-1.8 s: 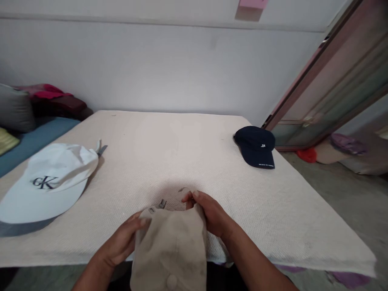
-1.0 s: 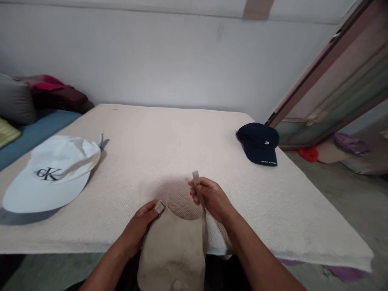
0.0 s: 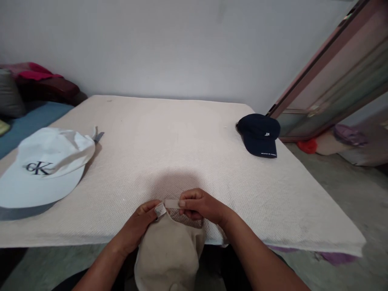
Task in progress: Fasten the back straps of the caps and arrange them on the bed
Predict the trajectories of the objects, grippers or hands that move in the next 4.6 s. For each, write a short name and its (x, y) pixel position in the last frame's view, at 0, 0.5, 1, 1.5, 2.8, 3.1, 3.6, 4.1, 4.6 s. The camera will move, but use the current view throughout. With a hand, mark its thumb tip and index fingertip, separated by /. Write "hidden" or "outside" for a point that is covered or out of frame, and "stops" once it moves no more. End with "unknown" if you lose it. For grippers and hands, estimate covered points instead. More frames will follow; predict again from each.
left hand: (163, 206)/(166, 208) (162, 207)/(166, 209) (165, 210)/(165, 216) (168, 213)/(167, 221) (169, 214)/(170, 217) (167, 211)/(171, 212) (176, 221)/(182, 214) (176, 220)/(181, 211) (174, 221)/(179, 218)
right hand: (179, 204)/(181, 213) (181, 204)/(182, 213) (181, 213)/(184, 221) (180, 213)/(182, 218) (176, 211)/(177, 216) (184, 209)/(178, 209) (180, 218)/(173, 212) (174, 220)/(172, 213) (177, 215)/(173, 213)

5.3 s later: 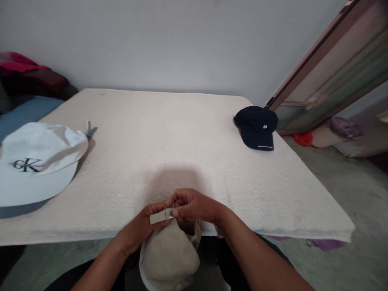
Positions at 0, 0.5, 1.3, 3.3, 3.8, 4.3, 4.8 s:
beige baseball cap: (170, 251) (169, 251) (170, 251) (169, 185) (191, 151) (225, 109) (225, 118)
left hand: (172, 218)/(173, 208) (170, 211)/(172, 206) (169, 210)/(170, 209) unknown
right hand: (172, 214)/(169, 208) (171, 213)/(169, 207) (174, 214)/(179, 214) (217, 196)/(200, 185) (228, 159)/(219, 154) (237, 127)/(239, 126) (238, 130)/(237, 131)

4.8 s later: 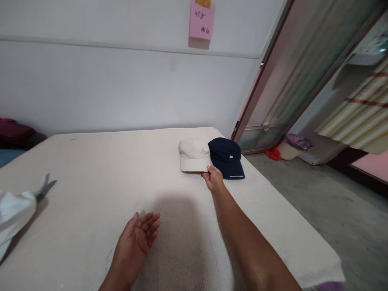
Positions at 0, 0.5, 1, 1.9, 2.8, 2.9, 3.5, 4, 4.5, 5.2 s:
white CK logo cap: (13, 215) (13, 215) (13, 215) outside outside outside outside outside outside outside
left hand: (143, 215)/(151, 213) (92, 234)/(97, 232) outside outside (87, 259)/(98, 253) (74, 257)/(90, 253) outside outside/(105, 288) outside/(109, 281) outside
right hand: (209, 165)/(208, 165) (199, 181)/(203, 176) (195, 187)/(195, 185) unknown

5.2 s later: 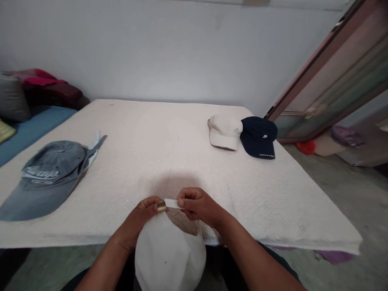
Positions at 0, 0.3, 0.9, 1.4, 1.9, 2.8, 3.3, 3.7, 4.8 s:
white CK logo cap: (170, 252) (171, 253) (177, 254) (176, 252) (176, 251) (178, 253) (178, 257) stops
left hand: (164, 204)/(162, 208) (165, 205)/(163, 208) (175, 214)/(174, 206) (168, 210)/(166, 207) (168, 210)/(162, 209) (169, 207)/(164, 211) (170, 213)/(171, 214) (171, 224)/(174, 213) (169, 216)/(172, 214)
right hand: (178, 203)/(183, 207) (177, 206)/(180, 209) (172, 210)/(171, 206) (176, 205)/(174, 205) (180, 208)/(182, 208) (177, 208)/(180, 209) (174, 215)/(178, 213) (175, 216)/(178, 213) (177, 214)/(180, 214)

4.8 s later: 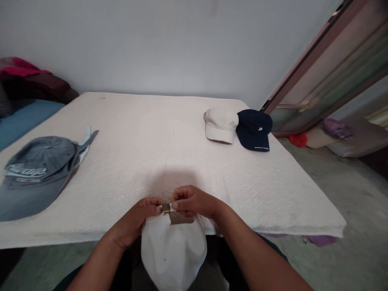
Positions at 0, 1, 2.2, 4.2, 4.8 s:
white CK logo cap: (173, 250) (162, 235) (150, 169) (186, 120) (186, 120)
left hand: (164, 210)/(167, 208) (143, 188)/(145, 193) (127, 163)/(132, 150) (131, 173)/(128, 172) (22, 221)/(11, 223)
right hand: (172, 207)/(175, 207) (175, 199)/(174, 203) (189, 185)/(179, 178) unknown

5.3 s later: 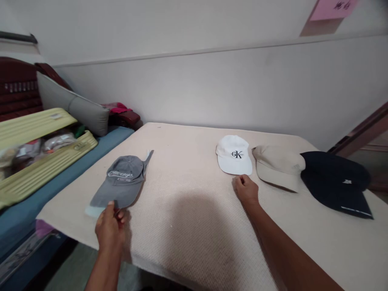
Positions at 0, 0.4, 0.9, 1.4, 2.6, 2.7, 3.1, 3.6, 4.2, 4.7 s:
gray cap with white lettering: (121, 180) (141, 177) (180, 177) (252, 218) outside outside outside outside outside outside
left hand: (118, 203)/(114, 209) (150, 193)/(147, 194) (193, 201)/(193, 201) (244, 259)/(241, 249) (222, 278)/(220, 272) unknown
right hand: (237, 178)/(237, 183) (237, 180)/(236, 183) (240, 198)/(236, 201) (302, 204)/(291, 195) outside outside (296, 261)/(286, 256) (289, 258)/(276, 244) (266, 244)/(268, 250) (259, 250)/(259, 252)

